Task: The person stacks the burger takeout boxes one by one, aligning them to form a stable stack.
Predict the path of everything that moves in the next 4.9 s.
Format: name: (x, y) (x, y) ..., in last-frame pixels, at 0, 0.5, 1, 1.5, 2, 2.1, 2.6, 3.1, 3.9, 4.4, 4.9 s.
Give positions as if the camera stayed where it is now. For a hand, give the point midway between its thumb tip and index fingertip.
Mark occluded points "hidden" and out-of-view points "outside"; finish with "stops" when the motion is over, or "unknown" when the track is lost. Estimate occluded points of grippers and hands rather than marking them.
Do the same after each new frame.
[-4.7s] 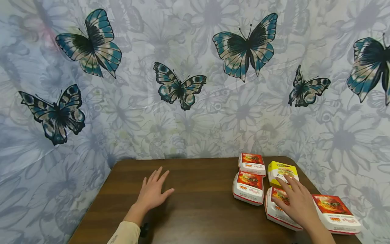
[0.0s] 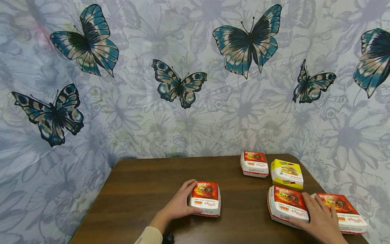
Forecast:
red and white burger box: (288, 205) (288, 205) (283, 207) (283, 207) (282, 206) (282, 206) (273, 199) (255, 186) (226, 180) (211, 180) (206, 183)
right hand: (298, 205) (294, 206) (290, 206) (289, 205) (289, 204) (289, 204) (281, 198) (261, 184) (231, 178) (216, 178) (210, 180)

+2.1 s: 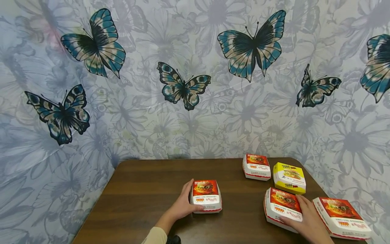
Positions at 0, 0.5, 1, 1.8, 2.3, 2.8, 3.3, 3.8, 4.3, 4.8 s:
red and white burger box: (206, 196) (206, 196) (206, 196) (206, 196) (206, 201) (208, 205) stops
red and white burger box: (284, 208) (275, 201) (257, 187) (229, 182) (214, 181) (209, 184) stops
left hand: (198, 193) (199, 193) (199, 193) (200, 193) (199, 193) (201, 193) (202, 193) (194, 190) (197, 182) (198, 181)
right hand: (291, 206) (283, 200) (263, 186) (233, 179) (219, 180) (212, 181) (211, 181) stops

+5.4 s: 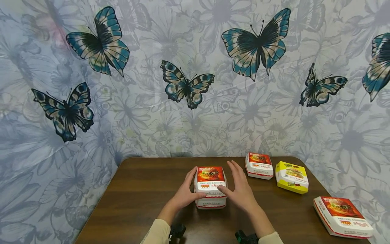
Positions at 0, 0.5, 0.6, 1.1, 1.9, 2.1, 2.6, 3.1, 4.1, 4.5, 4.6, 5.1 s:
red and white burger box: (343, 217) (343, 217) (343, 217) (343, 217) (343, 217) (343, 217) (339, 213) (338, 211) (336, 212) (335, 213) (333, 213) (328, 210)
right hand: (223, 174) (256, 173) (263, 175) (299, 185) (350, 211) (352, 214) (347, 219) (344, 220) unknown

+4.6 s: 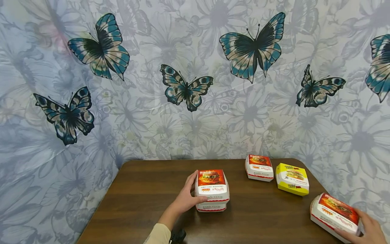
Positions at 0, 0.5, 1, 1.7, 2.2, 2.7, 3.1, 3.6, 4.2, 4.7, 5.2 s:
red and white burger box: (212, 186) (212, 186) (213, 186) (213, 187) (212, 188) (212, 189) (212, 192) (211, 195) stops
red and white burger box: (335, 216) (330, 212) (313, 193) (269, 178) (244, 172) (226, 169) (217, 169) (211, 175) stops
left hand: (202, 184) (202, 184) (203, 184) (203, 185) (202, 185) (202, 184) (202, 184) (203, 185) (203, 185) (198, 182) (195, 174)
right hand: (351, 218) (344, 211) (325, 195) (279, 178) (253, 172) (235, 168) (225, 169) (218, 174) (219, 174) unknown

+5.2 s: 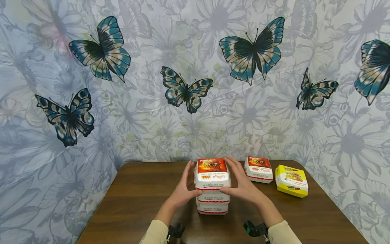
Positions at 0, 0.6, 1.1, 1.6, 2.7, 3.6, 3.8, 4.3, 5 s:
red and white burger box: (259, 169) (259, 169) (259, 169) (259, 169) (257, 165) (255, 164) stops
right hand: (222, 174) (229, 172) (256, 164) (265, 165) (265, 167) (265, 168) (263, 167) (261, 168) (261, 165)

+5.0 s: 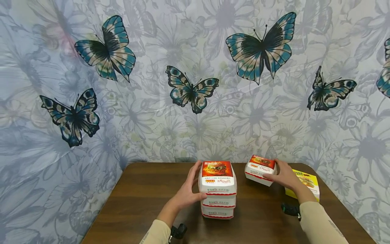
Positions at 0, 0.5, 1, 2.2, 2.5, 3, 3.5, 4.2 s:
red and white burger box: (217, 178) (217, 178) (217, 178) (217, 184) stops
red and white burger box: (260, 170) (257, 157) (244, 149) (221, 159) (219, 161) stops
right hand: (270, 168) (269, 154) (256, 145) (231, 156) (229, 157) (230, 158) (229, 160) (228, 162)

